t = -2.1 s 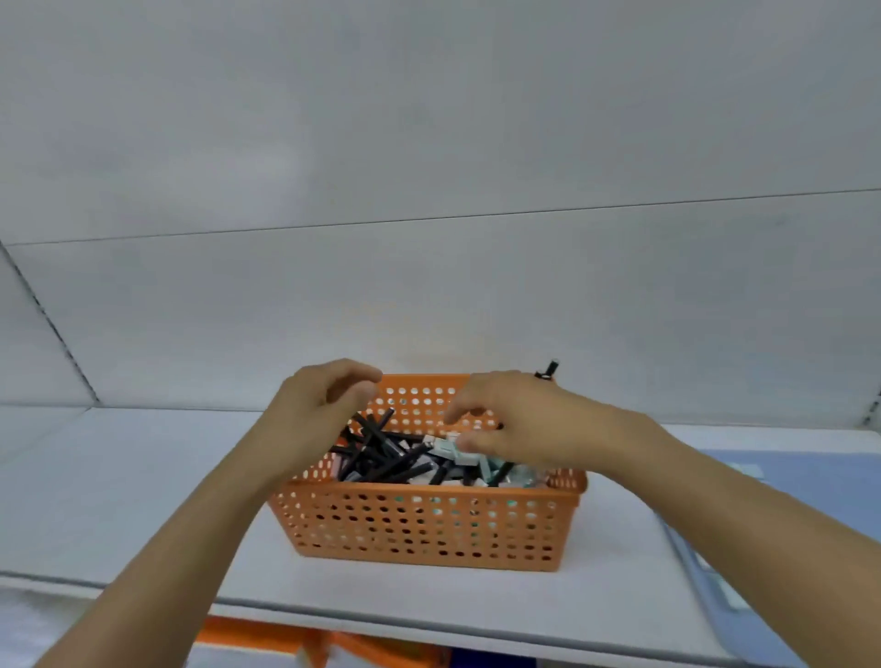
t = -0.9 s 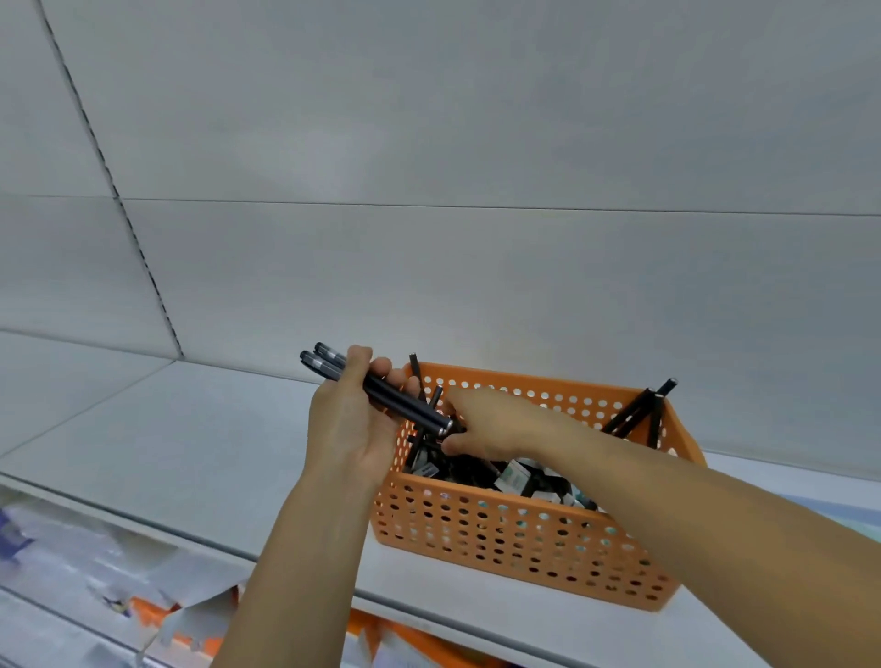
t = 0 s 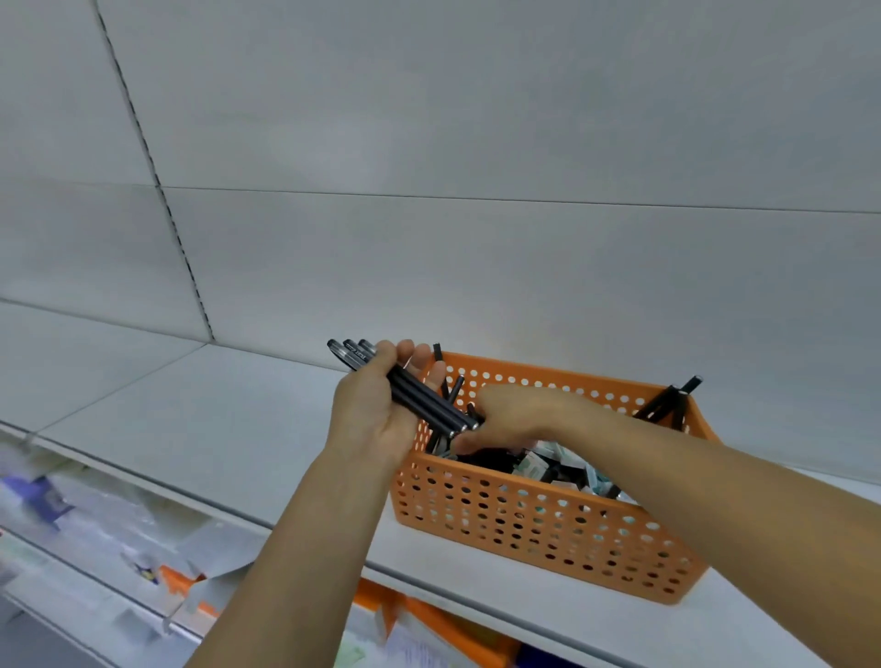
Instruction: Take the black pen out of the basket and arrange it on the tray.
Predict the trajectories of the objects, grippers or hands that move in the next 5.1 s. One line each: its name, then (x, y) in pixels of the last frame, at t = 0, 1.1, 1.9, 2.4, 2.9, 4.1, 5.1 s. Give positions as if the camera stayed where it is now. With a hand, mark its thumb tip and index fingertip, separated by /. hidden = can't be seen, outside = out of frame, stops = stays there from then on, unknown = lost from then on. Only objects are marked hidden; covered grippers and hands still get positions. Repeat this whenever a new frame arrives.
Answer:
bunch of black pens: (403, 388) (489, 381) (538, 361) outside outside outside hidden
left hand: (398, 343)/(413, 345) (489, 325)/(511, 329) (563, 319)/(567, 318) outside/(823, 314) outside outside (432, 415)/(447, 417)
right hand: (451, 444)/(482, 438) (529, 379)/(519, 354) (561, 437)/(553, 381) outside outside outside (517, 427)/(505, 422)

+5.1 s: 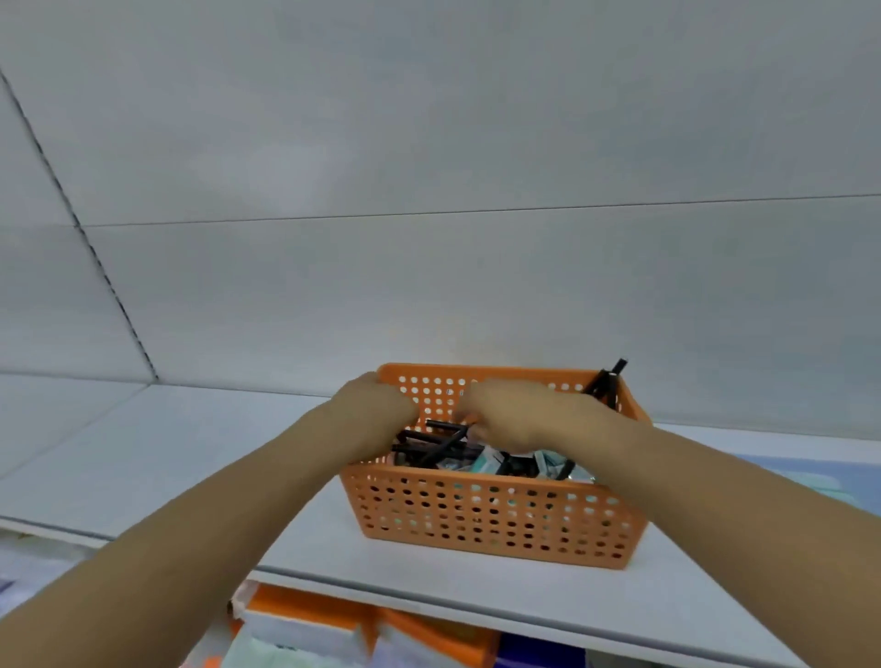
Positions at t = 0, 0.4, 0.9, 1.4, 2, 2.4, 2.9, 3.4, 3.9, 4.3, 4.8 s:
bunch of black pens: hidden (405, 366) (345, 366) (330, 389) (419, 388) (432, 392) (462, 377) (469, 358) (826, 456) outside outside
left hand: (389, 425)/(404, 426) (392, 380)/(394, 373) (351, 333)/(376, 349) (342, 351)/(363, 354) (419, 356)/(436, 350) (432, 356)/(451, 351) (466, 350)/(498, 346) (505, 326)/(509, 318) (821, 420)/(873, 490) outside outside
right hand: (469, 426)/(459, 423) (507, 386)/(520, 400) (429, 397)/(448, 415) (409, 388)/(417, 393) (550, 373)/(525, 360) (582, 405)/(586, 411) (498, 361)/(514, 405) (571, 348)/(499, 354) (765, 365)/(744, 411) outside outside

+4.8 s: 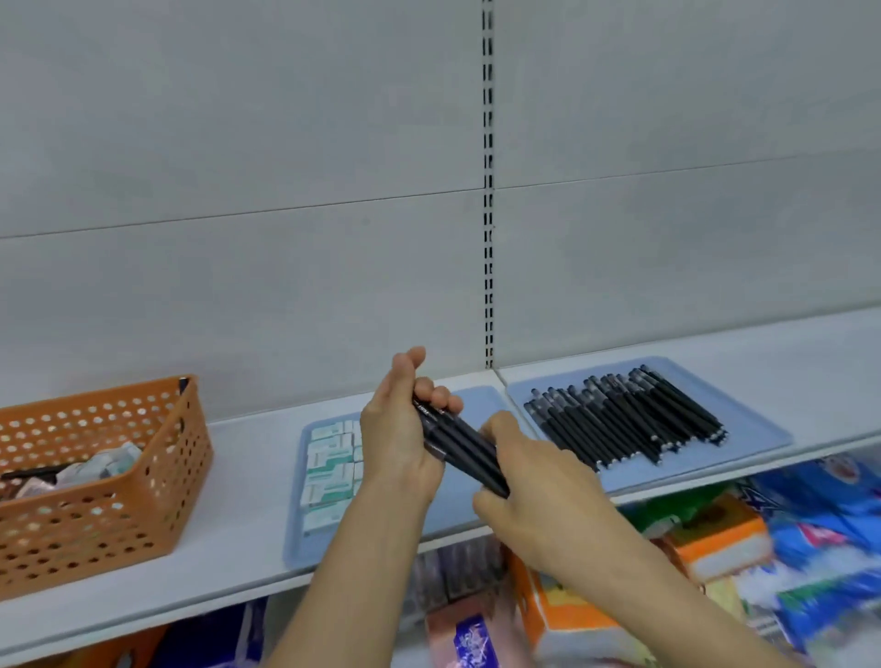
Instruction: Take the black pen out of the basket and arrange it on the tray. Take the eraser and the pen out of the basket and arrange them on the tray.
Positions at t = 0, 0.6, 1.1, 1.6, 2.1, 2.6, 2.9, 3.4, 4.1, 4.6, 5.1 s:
bunch of black pens: (461, 446) (594, 416) (559, 412) hidden hidden hidden hidden hidden hidden hidden hidden
handful of green-white erasers: hidden hidden hidden hidden hidden (101, 448) (63, 431) (60, 381) (298, 452) (331, 413) (320, 426)
handful of green-white erasers: hidden hidden hidden hidden hidden (88, 450) (80, 431) (165, 360) (368, 420) (371, 403) (351, 420)
left hand: (412, 351)/(436, 351) (600, 476)/(565, 426) (477, 436)/(472, 398) outside/(7, 449) (55, 461)/(55, 469) (100, 469)/(93, 461) (61, 437)/(65, 426) (64, 374)/(78, 367) (298, 442)/(304, 444) (323, 395)/(327, 406) (304, 401)/(308, 411)
right hand: (477, 488)/(482, 462) (589, 416)/(619, 401) (522, 411)/(535, 388) (116, 423)/(117, 417) (83, 475)/(94, 452) (116, 470)/(106, 447) (96, 432)/(99, 414) (179, 351)/(173, 356) (358, 434)/(357, 415) (352, 415)/(350, 388) (337, 418)/(336, 406)

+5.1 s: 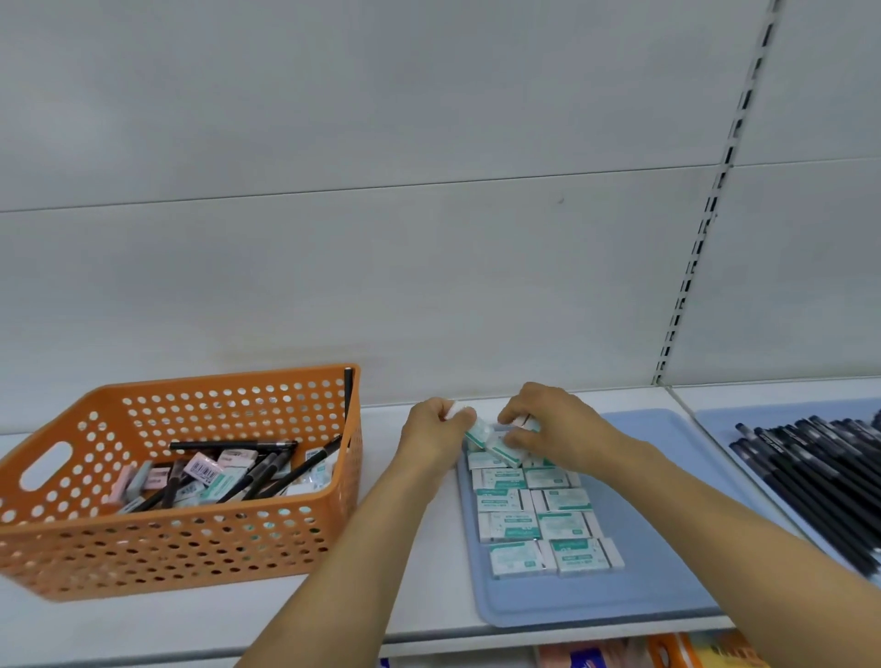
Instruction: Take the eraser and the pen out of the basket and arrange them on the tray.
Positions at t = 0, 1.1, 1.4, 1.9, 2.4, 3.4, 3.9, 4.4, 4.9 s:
handful of green-white erasers: (482, 437) (498, 442) (511, 486) (496, 466) hidden hidden hidden hidden hidden
handful of green-white erasers: (523, 438) (540, 439) (553, 468) (529, 442) hidden hidden hidden hidden hidden
bunch of black pens: hidden hidden hidden hidden (245, 477) (78, 401) outside (1, 431) (120, 415)
left hand: (467, 407)/(468, 418) (483, 436)/(489, 417) (513, 499)/(512, 464) (458, 445)/(462, 414) (268, 451)/(251, 459) (91, 321)/(111, 347) outside outside/(9, 378) (115, 360)/(149, 358)
right hand: (503, 431)/(498, 415) (538, 434)/(530, 426) (551, 476)/(541, 452) (498, 432)/(483, 429) (288, 445)/(275, 453) (124, 384)/(85, 375) (129, 510)/(116, 501) (153, 360)/(139, 353) (131, 401)/(99, 375)

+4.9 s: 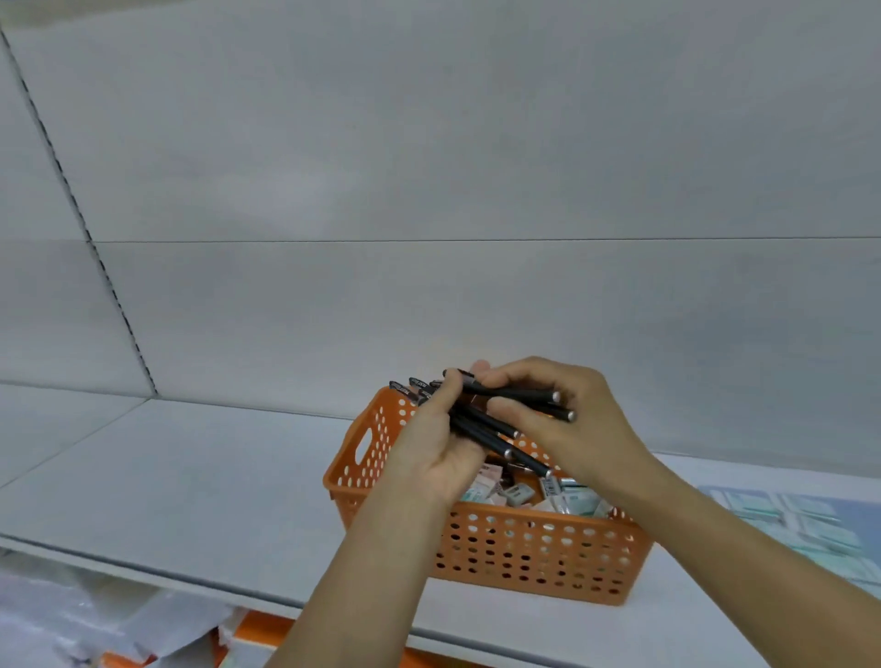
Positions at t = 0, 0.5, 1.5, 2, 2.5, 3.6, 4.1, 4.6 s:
bunch of black pens: (475, 417) (682, 434) outside outside outside hidden hidden hidden
left hand: (464, 370)/(490, 372) (696, 399)/(707, 386) outside outside outside (354, 430)/(363, 418) (372, 404)/(364, 385) (488, 432)/(475, 392)
right hand: (493, 407)/(478, 381) (821, 391)/(739, 388) outside outside outside (639, 464)/(626, 473) (623, 428)/(612, 408) (576, 456)/(570, 406)

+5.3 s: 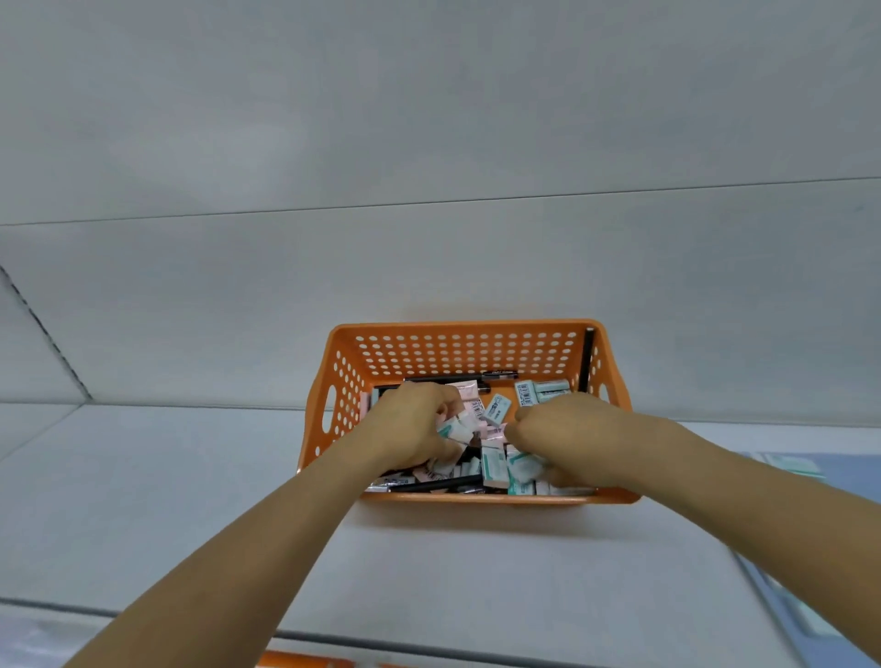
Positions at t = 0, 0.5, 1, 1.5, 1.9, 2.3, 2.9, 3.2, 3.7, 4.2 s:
handful of green-white erasers: (454, 431) (423, 410) (610, 383) outside (807, 508) (794, 498) (843, 585) (802, 574) (756, 516) (748, 506)
handful of green-white erasers: (526, 461) (513, 396) (733, 415) outside (857, 545) outside hidden hidden hidden hidden
left hand: (461, 446)/(461, 412) (436, 408)/(431, 389) (611, 372)/(601, 349) outside/(861, 424) (808, 490)/(777, 476) (800, 488)/(737, 460) outside/(828, 541) (802, 559)/(782, 520) (738, 490)/(756, 488) (761, 513)/(759, 482)
right hand: (535, 462)/(519, 445) (499, 415)/(506, 395) (733, 416)/(711, 419) outside (861, 548)/(818, 494) (857, 531)/(830, 491) outside (846, 548)/(830, 537) outside/(826, 517) (853, 524)/(821, 482)

